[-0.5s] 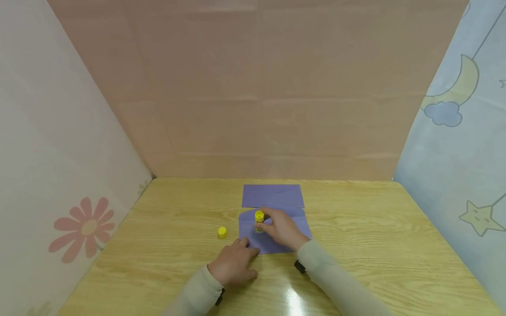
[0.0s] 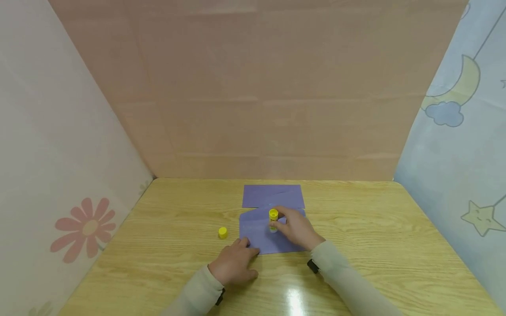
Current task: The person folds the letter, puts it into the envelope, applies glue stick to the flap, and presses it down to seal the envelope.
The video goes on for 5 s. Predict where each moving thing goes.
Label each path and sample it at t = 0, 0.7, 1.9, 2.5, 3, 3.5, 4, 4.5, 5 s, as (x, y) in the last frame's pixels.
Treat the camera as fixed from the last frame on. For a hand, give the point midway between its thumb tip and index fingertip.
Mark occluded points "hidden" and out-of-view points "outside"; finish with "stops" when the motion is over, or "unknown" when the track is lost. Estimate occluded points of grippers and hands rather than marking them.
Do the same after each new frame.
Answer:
yellow glue stick: (274, 220) (292, 217) (302, 215) (304, 215) (310, 213) (322, 202) (319, 204) (309, 202) (292, 216)
yellow glue stick cap: (223, 233) (223, 233) (223, 233) (223, 233) (223, 233) (223, 233) (223, 233) (223, 231) (237, 222)
left hand: (262, 268) (261, 267) (262, 267) (262, 268) (262, 268) (260, 260) (231, 232) (225, 237) (240, 226)
right hand: (273, 221) (293, 219) (305, 215) (308, 214) (313, 212) (325, 201) (328, 210) (316, 209) (296, 219)

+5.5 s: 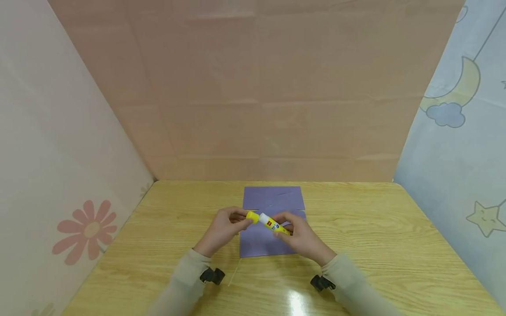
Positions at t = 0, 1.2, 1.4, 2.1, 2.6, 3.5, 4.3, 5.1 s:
yellow glue stick: (274, 225) (270, 227) (272, 229) (305, 217) (327, 211) (331, 215) stops
yellow glue stick cap: (252, 217) (259, 220) (260, 223) (304, 208) (327, 204) (333, 206) stops
left hand: (256, 221) (262, 225) (265, 228) (256, 232) (255, 233) (254, 238) (267, 242) (263, 248)
right hand: (275, 230) (272, 233) (273, 235) (308, 221) (332, 217) (330, 239) (283, 242) (287, 245)

